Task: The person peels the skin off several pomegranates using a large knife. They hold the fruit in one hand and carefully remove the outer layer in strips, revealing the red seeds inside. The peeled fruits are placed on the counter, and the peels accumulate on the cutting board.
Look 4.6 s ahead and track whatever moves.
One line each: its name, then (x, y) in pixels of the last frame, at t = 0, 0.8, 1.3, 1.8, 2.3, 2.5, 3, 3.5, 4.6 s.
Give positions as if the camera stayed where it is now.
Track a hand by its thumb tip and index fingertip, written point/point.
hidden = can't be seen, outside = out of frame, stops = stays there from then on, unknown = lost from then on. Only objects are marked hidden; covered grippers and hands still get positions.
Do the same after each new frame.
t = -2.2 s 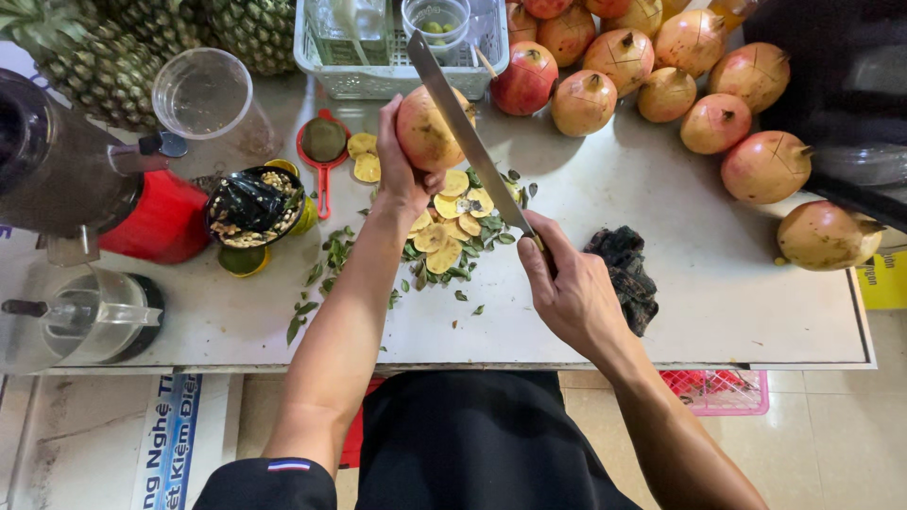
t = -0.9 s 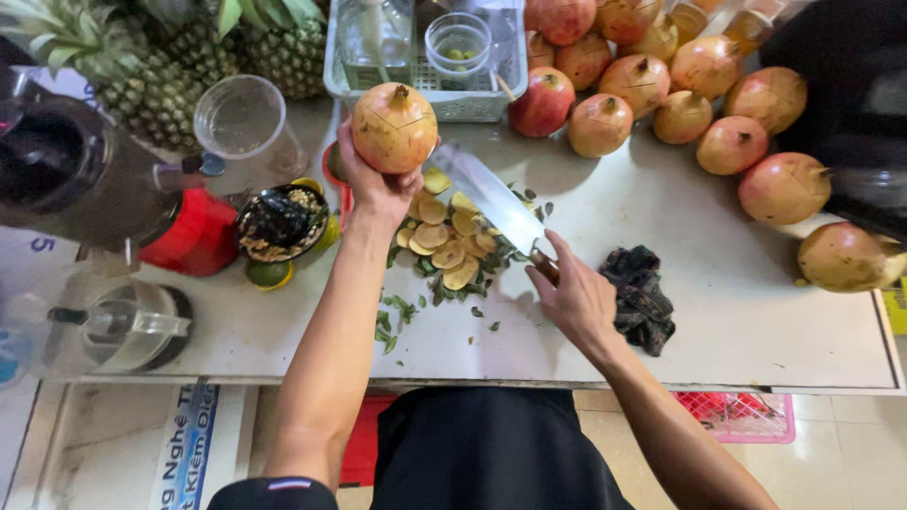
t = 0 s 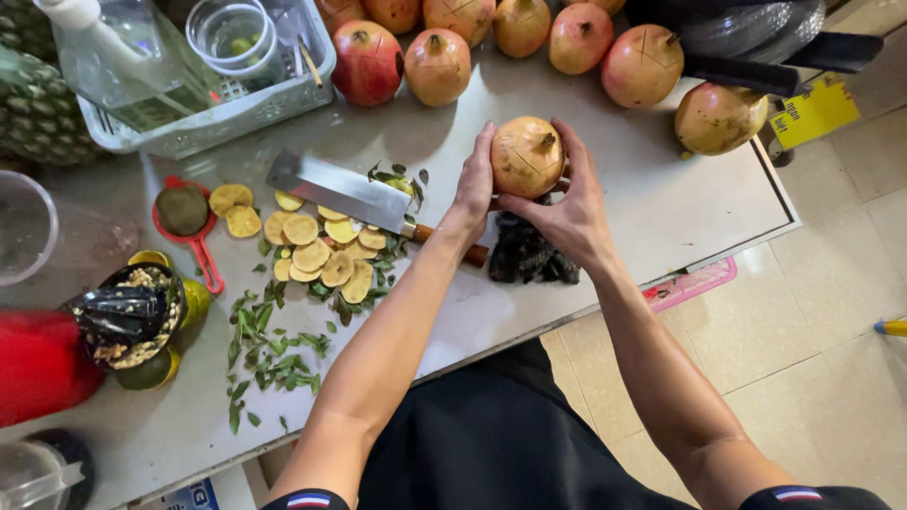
large knife with wooden handle: (366, 203) (366, 203) (366, 203) (366, 203) (370, 203) (392, 212) (336, 176) stops
orange-pink pomegranate: (526, 157) (497, 81) stops
yellow-green pomegranate: (720, 118) (720, 118) (714, 113) (459, 135) (280, 237) (272, 235) (298, 195) (303, 194) (254, 187)
left hand: (486, 123)/(518, 135) (504, 99)/(520, 112) (611, 124)/(620, 142) (410, 131)/(457, 113) (197, 237)/(262, 205) (189, 238)/(249, 205) (220, 197)/(254, 163) (232, 196)/(271, 170) (172, 187)/(247, 167)
right hand: (501, 201)/(559, 118) (525, 102)/(578, 46) (678, 116)/(762, 97) (461, 154)/(502, 94) (395, 260)/(388, 212) (386, 257)/(381, 218) (358, 281)/(348, 241) (345, 277)/(340, 240) (357, 281)/(349, 241)

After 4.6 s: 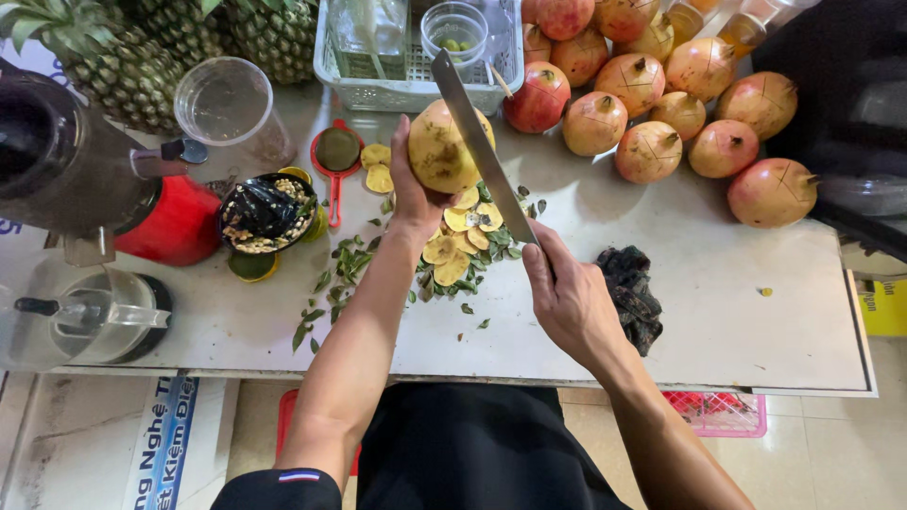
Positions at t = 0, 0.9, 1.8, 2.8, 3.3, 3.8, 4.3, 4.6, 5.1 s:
large knife with wooden handle: (490, 167) (491, 163) (490, 172) (510, 223) (515, 175) (492, 174) (490, 157) (506, 217) (523, 186)
yellow-green pomegranate: (449, 146) (459, 159) (452, 155) (433, 135) (443, 137) (452, 150) (461, 161) (423, 131) (428, 132)
left hand: (397, 119)/(452, 128) (418, 123)/(464, 146) (401, 125)/(449, 140) (382, 105)/(428, 118) (385, 120)/(453, 128) (401, 120)/(451, 136) (419, 127)/(467, 143) (374, 99)/(425, 113) (357, 116)/(437, 117)
right hand: (528, 247)/(526, 215) (530, 243)/(527, 213) (522, 251)/(524, 219) (547, 295)/(547, 261) (554, 269)/(551, 236) (530, 258)/(530, 226) (526, 232)/(528, 205) (547, 289)/(544, 255) (563, 274)/(559, 245)

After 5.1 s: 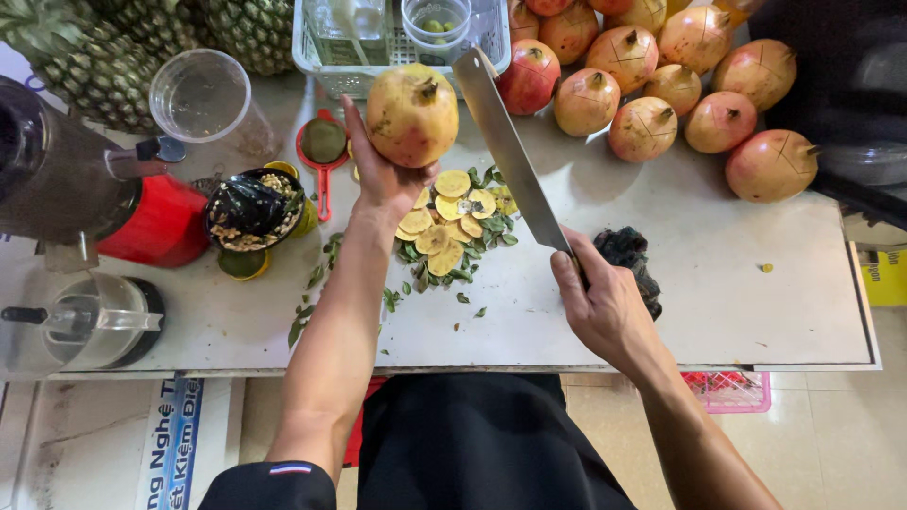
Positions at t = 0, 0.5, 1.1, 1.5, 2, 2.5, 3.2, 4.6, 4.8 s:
large knife with wooden handle: (516, 167) (483, 158) (482, 165) (527, 214) (547, 209) (556, 208) (546, 212) (522, 189) (516, 189)
yellow-green pomegranate: (412, 115) (435, 132) (435, 143) (392, 107) (448, 128) (462, 127) (449, 132) (420, 146) (421, 147)
left hand: (338, 101)/(422, 99) (387, 95)/(442, 119) (393, 107)/(439, 128) (339, 79)/(397, 95) (397, 95)/(449, 102) (422, 93)/(460, 101) (410, 96)/(437, 90) (368, 122)/(417, 128) (368, 135)/(415, 140)
right hand: (557, 258)/(552, 227) (524, 244)/(522, 212) (523, 247)/(522, 215) (570, 290)/(568, 257) (613, 290)/(608, 251) (630, 288)/(617, 252) (620, 282)/(606, 246) (586, 260)/(573, 228) (576, 266)/(568, 236)

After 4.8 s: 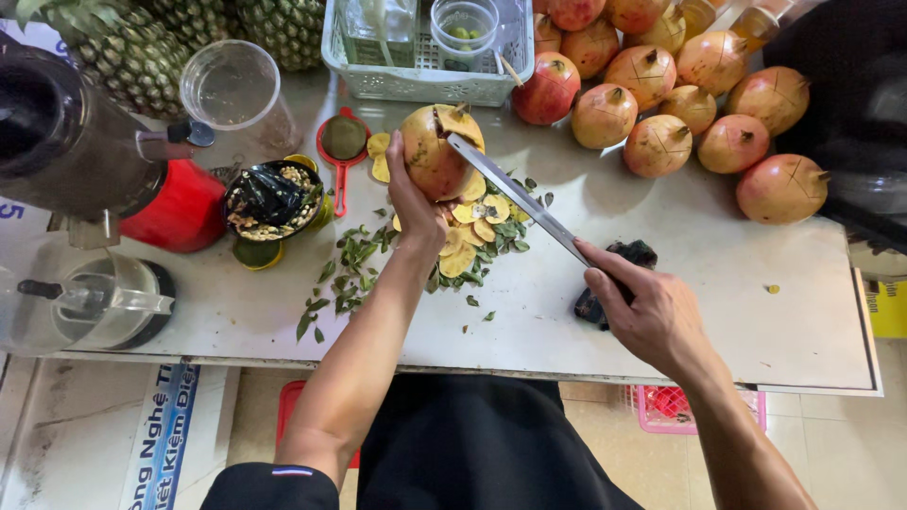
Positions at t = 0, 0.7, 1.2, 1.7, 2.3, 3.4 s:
large knife with wooden handle: (524, 201) (509, 185) (496, 182) (473, 182) stops
yellow-green pomegranate: (441, 152) (392, 161) (391, 178) (419, 199) (455, 204) (688, 227)
pomegranate crown piece: (456, 120) (393, 129) (394, 152) (468, 158) hidden hidden
left hand: (392, 135)/(434, 145) (335, 159)/(385, 145) (334, 167)/(386, 157) (369, 185)/(411, 172) (406, 177)/(457, 169) (502, 287)/(494, 277)
right hand: (587, 274)/(580, 244) (537, 249)/(537, 225) (482, 227)/(484, 200) (481, 152)/(459, 134) (489, 215)/(506, 158) (656, 241)/(721, 207)

